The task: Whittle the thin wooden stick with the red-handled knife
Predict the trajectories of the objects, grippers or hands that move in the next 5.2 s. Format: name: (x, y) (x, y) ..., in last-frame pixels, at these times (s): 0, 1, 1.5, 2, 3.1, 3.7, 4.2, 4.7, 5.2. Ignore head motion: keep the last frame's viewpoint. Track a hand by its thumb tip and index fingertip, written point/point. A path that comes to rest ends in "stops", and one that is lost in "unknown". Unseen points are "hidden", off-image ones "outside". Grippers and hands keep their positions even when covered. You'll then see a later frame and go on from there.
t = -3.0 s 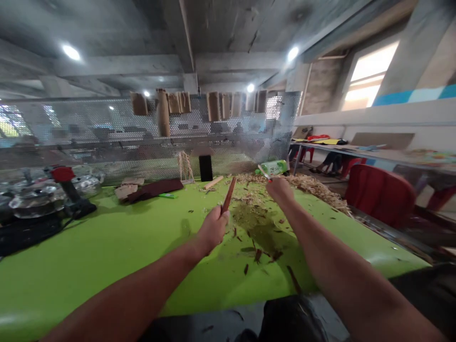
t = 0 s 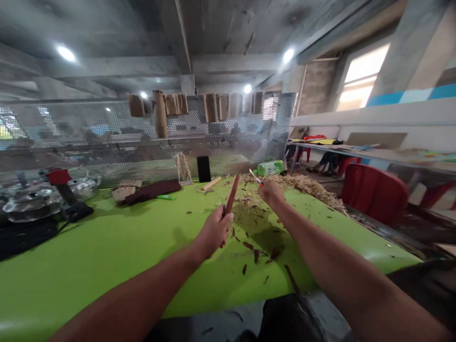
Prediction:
thin brown wooden stick: (229, 204) (218, 201) (218, 200) (243, 214) (223, 204) (223, 204) (223, 201) (225, 203) (226, 202)
red-handled utility knife: (260, 183) (231, 200) (229, 200) (276, 183) (237, 192) (260, 179) (236, 192) (242, 185) (255, 186)
left hand: (233, 215)/(233, 216) (225, 209)/(222, 206) (224, 209)/(223, 211) (238, 224)/(240, 222) (226, 211)/(228, 212) (227, 213)/(229, 211) (227, 213)/(228, 207) (232, 218)/(234, 218) (227, 215)/(229, 217)
right hand: (260, 189)/(259, 189) (232, 201)/(231, 203) (232, 200)/(233, 202) (270, 187)/(269, 190) (241, 193)/(240, 194) (264, 184)/(262, 184) (238, 194)/(237, 196) (255, 189)/(253, 191) (244, 179)/(241, 183)

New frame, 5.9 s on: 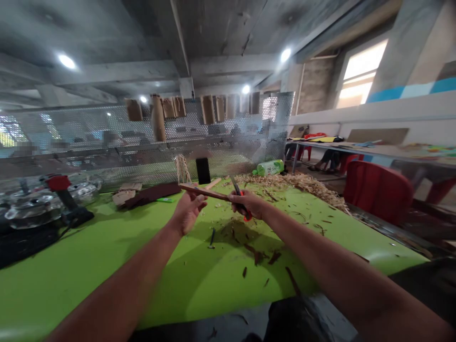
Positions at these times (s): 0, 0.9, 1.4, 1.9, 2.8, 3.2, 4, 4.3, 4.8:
thin brown wooden stick: (208, 194) (211, 200) (217, 203) (215, 203) (234, 206) (217, 202) (229, 204) (221, 202) (221, 203)
red-handled utility knife: (241, 199) (226, 204) (232, 196) (230, 199) (262, 182) (230, 199) (270, 181) (242, 188) (234, 195)
left hand: (205, 197)/(200, 187) (219, 209)/(215, 206) (226, 215)/(226, 209) (222, 213)/(219, 208) (232, 221)/(234, 211) (224, 211)/(221, 210) (233, 217)/(235, 211) (222, 207)/(223, 214) (224, 207)/(225, 212)
right hand: (227, 198)/(232, 202) (228, 207)/(227, 208) (238, 198)/(237, 200) (232, 202)/(232, 203) (261, 188)/(260, 190) (231, 203)/(230, 204) (265, 187)/(264, 189) (238, 189)/(241, 194) (237, 198)/(236, 200)

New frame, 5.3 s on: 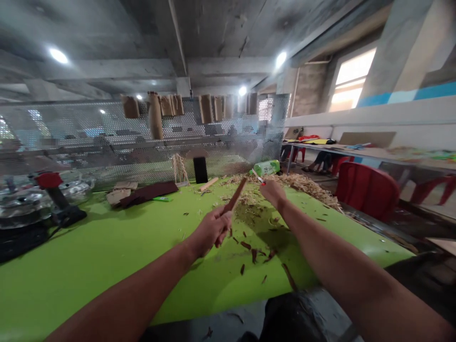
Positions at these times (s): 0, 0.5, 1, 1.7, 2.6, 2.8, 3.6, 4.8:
thin brown wooden stick: (231, 204) (211, 200) (213, 201) (214, 202) (215, 201) (215, 202) (233, 207) (235, 205)
red-handled utility knife: (261, 181) (225, 202) (224, 203) (224, 202) (230, 198) (226, 201) (263, 182) (255, 181)
left hand: (228, 213)/(232, 211) (218, 208)/(215, 204) (218, 208)/(218, 207) (222, 210)/(220, 209) (221, 208)/(220, 208) (222, 207)/(221, 209) (232, 217)/(234, 213) (232, 216)/(234, 211)
right hand: (259, 186)/(257, 187) (229, 206)/(226, 207) (227, 202)/(227, 205) (226, 204)/(225, 206) (232, 200)/(231, 202) (229, 204)/(228, 205) (262, 189)/(260, 190) (257, 188)/(255, 190)

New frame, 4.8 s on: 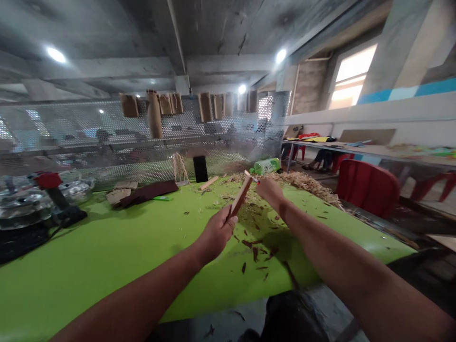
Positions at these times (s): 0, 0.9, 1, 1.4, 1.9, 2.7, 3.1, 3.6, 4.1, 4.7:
thin brown wooden stick: (237, 204) (223, 201) (223, 201) (226, 199) (216, 200) (213, 201) (212, 201) (214, 199) (214, 199) (221, 204)
red-handled utility knife: (256, 181) (236, 190) (239, 189) (271, 181) (243, 186) (245, 187) (243, 187) (240, 190) (225, 202) (236, 187)
left hand: (234, 215)/(235, 210) (225, 209)/(228, 206) (226, 209)/(228, 206) (230, 213)/(232, 210) (216, 202)/(221, 206) (213, 199)/(221, 200) (220, 202)/(217, 199) (220, 203)/(219, 202) (221, 205)/(218, 204) (226, 212)/(227, 208)
right hand: (258, 187)/(256, 189) (239, 192)/(238, 194) (239, 191)/(238, 192) (269, 183)/(267, 183) (243, 192)/(240, 191) (241, 190)/(239, 192) (239, 191)/(238, 193) (235, 193)/(233, 194) (227, 204)/(225, 205) (243, 190)/(241, 192)

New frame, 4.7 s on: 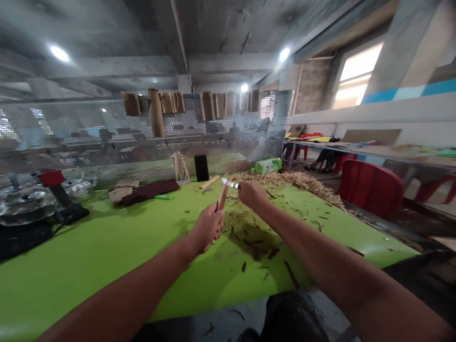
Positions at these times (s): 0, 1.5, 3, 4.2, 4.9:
red-handled utility knife: (237, 186) (260, 185) (249, 186) stops
left hand: (226, 211)/(228, 207) (225, 206)/(227, 218) (227, 213)/(222, 208) (223, 211)/(219, 206) (223, 213)/(218, 205)
right hand: (244, 190)/(242, 191) (247, 178)/(247, 183) (239, 185)/(233, 185) (240, 189)/(233, 182) (238, 190)/(236, 187)

